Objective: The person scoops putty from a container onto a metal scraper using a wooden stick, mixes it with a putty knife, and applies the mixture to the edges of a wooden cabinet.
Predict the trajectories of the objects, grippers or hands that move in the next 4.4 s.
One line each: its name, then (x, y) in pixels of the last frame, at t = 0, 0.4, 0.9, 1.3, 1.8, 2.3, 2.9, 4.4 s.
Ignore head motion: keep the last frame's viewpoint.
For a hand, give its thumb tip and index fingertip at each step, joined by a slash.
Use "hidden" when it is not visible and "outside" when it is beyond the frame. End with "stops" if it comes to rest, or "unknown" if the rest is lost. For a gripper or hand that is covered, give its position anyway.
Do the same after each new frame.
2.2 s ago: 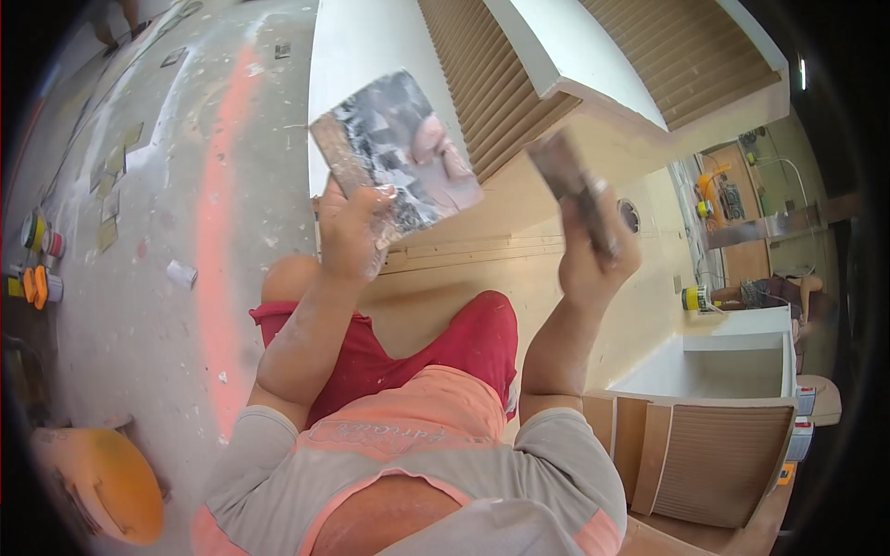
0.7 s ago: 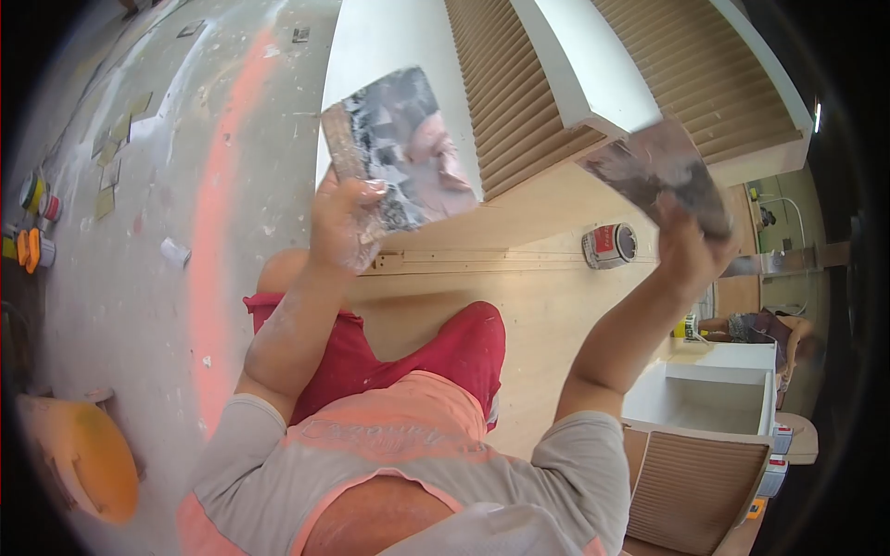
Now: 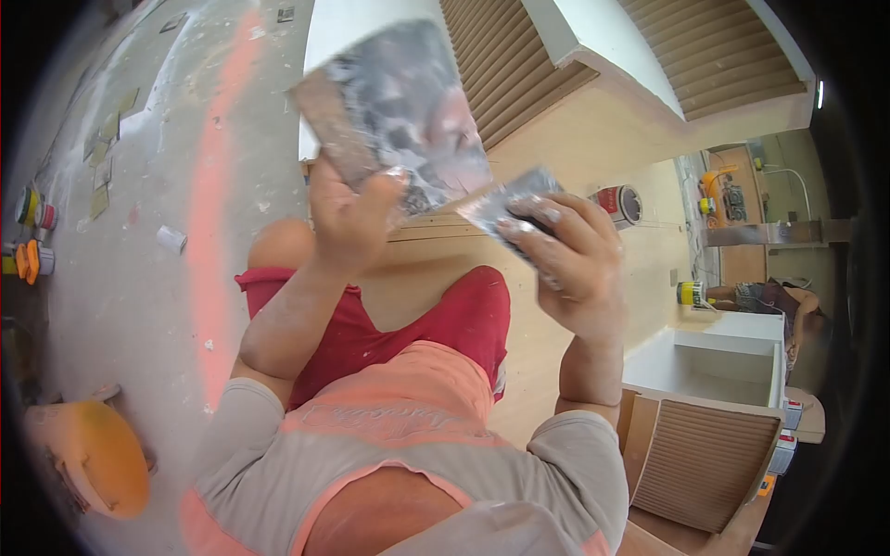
wide metal scraper with wooden grip: (394, 118) (374, 107) (369, 101) (358, 101) (368, 100) (443, 141) (426, 124) (410, 122)
small metal putty knife: (517, 215) (617, 151) (630, 150) (609, 128) (587, 129) (555, 209) (521, 251) (621, 131)
left hand: (394, 173)/(379, 122) (358, 151)/(346, 103) (354, 144)/(343, 101) (344, 141)/(337, 105) (351, 136)/(345, 102) (416, 178)/(415, 135) (428, 166)/(420, 124) (383, 153)/(389, 115)
right hand: (534, 251)/(515, 225) (595, 171)/(587, 155) (618, 155)/(624, 134) (608, 136)/(617, 115) (572, 145)/(580, 112) (551, 214)/(566, 186) (539, 250)/(546, 227) (604, 157)/(605, 122)

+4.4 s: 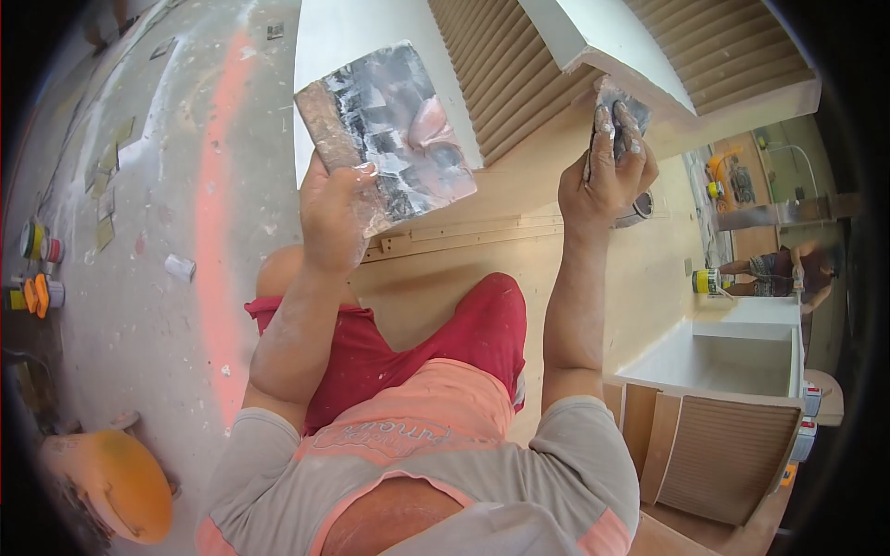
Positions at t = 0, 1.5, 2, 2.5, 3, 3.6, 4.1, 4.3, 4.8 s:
small metal putty knife: (616, 122) (596, 135) (606, 146) (589, 138) (571, 149) (561, 176) (556, 157) (552, 160) (544, 165)
left hand: (359, 172)/(364, 131) (347, 168)/(351, 128) (350, 157)/(353, 130) (349, 156)/(350, 122) (345, 164)/(349, 127) stops
right hand: (600, 152)/(597, 114) (574, 159)/(568, 124) (597, 177)/(600, 139) (566, 167)/(562, 131) (551, 172)/(540, 143) (543, 195)/(542, 169) (538, 183)/(532, 153) (534, 182)/(526, 154) (523, 182)/(516, 160)

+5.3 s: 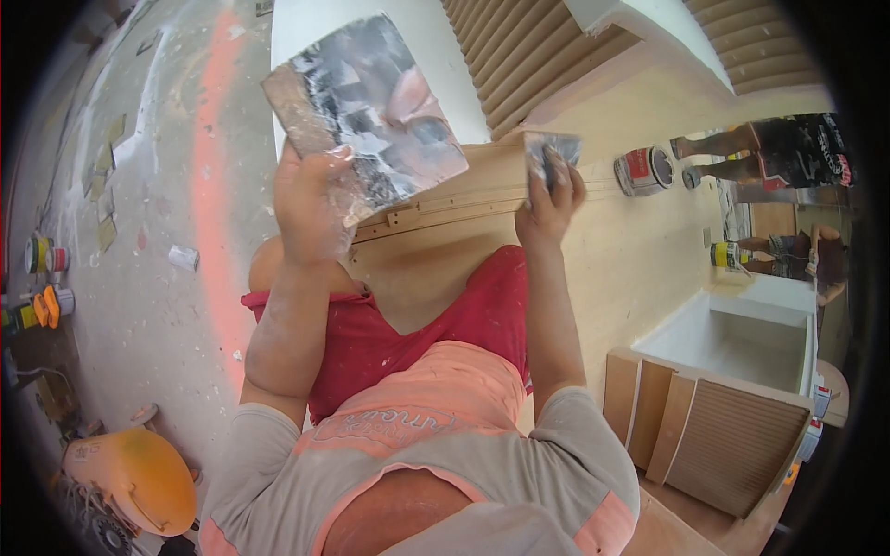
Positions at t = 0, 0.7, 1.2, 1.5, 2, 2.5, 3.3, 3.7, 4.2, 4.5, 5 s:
wide metal scraper with wooden grip: (366, 118) (380, 120) (369, 120) (373, 119) (358, 114) (355, 115) (373, 118) (394, 129) (345, 125) (342, 124) (353, 126)
small metal putty knife: (551, 161) (663, 99) (568, 141) (554, 169) (587, 117) (551, 142) (540, 185) (505, 186) (538, 160) (531, 151) (532, 152)
left hand: (334, 158)/(336, 112) (337, 153)/(343, 117) (326, 153)/(331, 127) (332, 149)/(334, 124) (319, 148)/(319, 106) (314, 146)/(318, 115) (335, 148)/(334, 117) (384, 178)/(381, 128) (327, 165)/(324, 125) (322, 163)/(321, 124) (328, 156)/(328, 118)
right hand: (540, 185)/(535, 162) (648, 139)/(661, 88) (551, 170)/(549, 133) (538, 198)/(537, 162) (563, 149)/(560, 107) (536, 169)/(525, 139) (538, 203)/(534, 182) (529, 224)/(500, 184) (525, 193)/(514, 163) (510, 172)/(502, 151) (512, 170)/(503, 149)

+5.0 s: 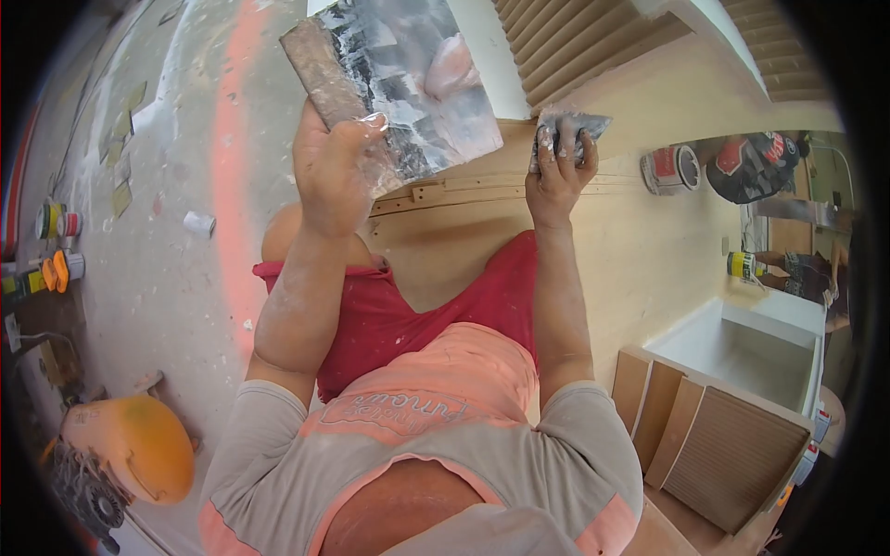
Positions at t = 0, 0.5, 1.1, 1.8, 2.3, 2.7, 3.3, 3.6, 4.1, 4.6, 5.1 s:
wide metal scraper with wooden grip: (394, 89) (399, 92) (396, 90) (399, 91) (395, 86) (398, 87) (408, 89) (399, 84) (400, 86) (476, 132) (512, 188)
small metal putty knife: (567, 138) (574, 149) (568, 143) (612, 142) (619, 116) (566, 141) (605, 132) (576, 137) (566, 140) (563, 201) (557, 211)
left hand: (365, 118)/(367, 79) (370, 123)/(371, 84) (368, 120)/(369, 83) (370, 126)/(374, 86) (366, 119)/(371, 81) (367, 125)/(370, 88) (378, 121)/(379, 85) (368, 121)/(372, 82) (370, 123)/(371, 85) (451, 159)/(453, 119) (489, 232)/(505, 187)
right hand: (545, 154)/(538, 132) (552, 172)/(548, 146) (540, 163)/(541, 140) (598, 160)/(604, 129) (599, 142)/(596, 106) (544, 159)/(537, 134) (576, 163)/(580, 126) (548, 156)/(543, 128) (542, 167)/(541, 133) (545, 221)/(557, 189) (566, 257)/(557, 229)

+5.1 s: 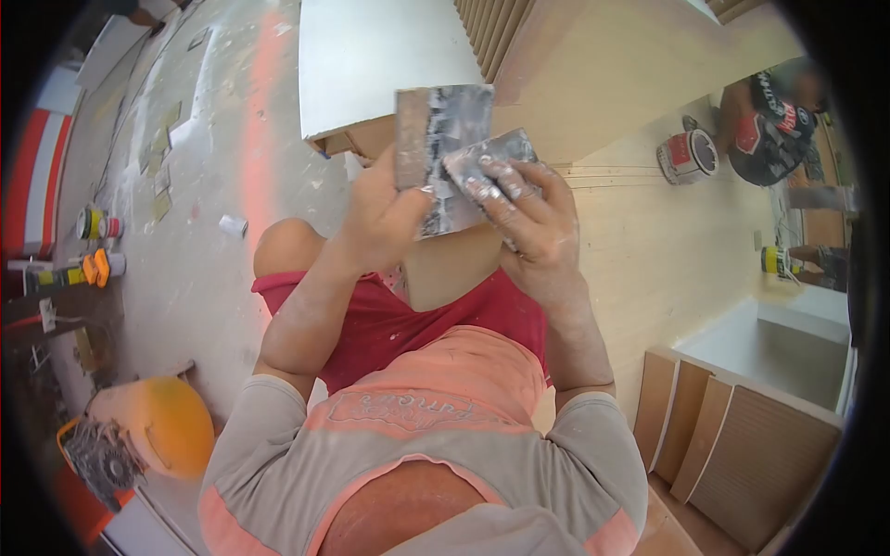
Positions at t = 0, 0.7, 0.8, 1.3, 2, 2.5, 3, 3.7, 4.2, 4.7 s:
wide metal scraper with wooden grip: (442, 153) (418, 222) (447, 220) (360, 216) (371, 220) (400, 215) (433, 199) (330, 165) (363, 163) (305, 174)
small metal putty knife: (494, 170) (576, 224) (564, 234) (642, 159) (594, 15) (598, 85) (599, 195) (550, 90) (533, 153) (523, 164)
left hand: (423, 193)/(438, 154) (408, 259)/(394, 226) (448, 263)/(420, 210) (347, 256)/(332, 222) (355, 262)/(347, 217) (378, 256)/(374, 217) (389, 294)/(356, 195) (303, 217)/(300, 176) (354, 190)/(346, 159) (306, 210)/(289, 178)
right hand: (517, 218)/(488, 184) (590, 242)/(572, 229) (592, 257)/(565, 249) (648, 175)/(654, 139) (568, 37)/(564, 8) (595, 126)/(594, 76) (598, 214)/(595, 182) (535, 117)/(525, 89) (527, 175)/(519, 147) (526, 192)/(519, 163)

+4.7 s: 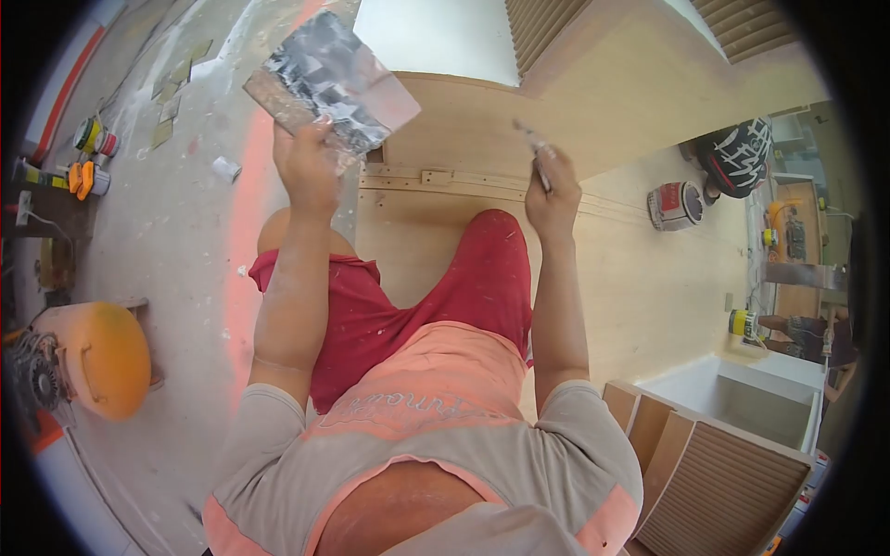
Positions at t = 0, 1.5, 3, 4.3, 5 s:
wide metal scraper with wooden grip: (332, 90) (335, 108) (391, 108) (460, 87) (369, 100)
small metal putty knife: (534, 150) (462, 121) (741, 127) (551, 180) (684, 76)
left hand: (322, 123)/(314, 91) (317, 125)/(317, 100) (366, 137)/(364, 105) (444, 130)/(439, 86) (342, 127)/(342, 94)
right hand: (530, 180)/(531, 147) (456, 144)/(465, 110) (738, 124)/(750, 104) (580, 215)/(551, 180) (676, 95)/(684, 70)

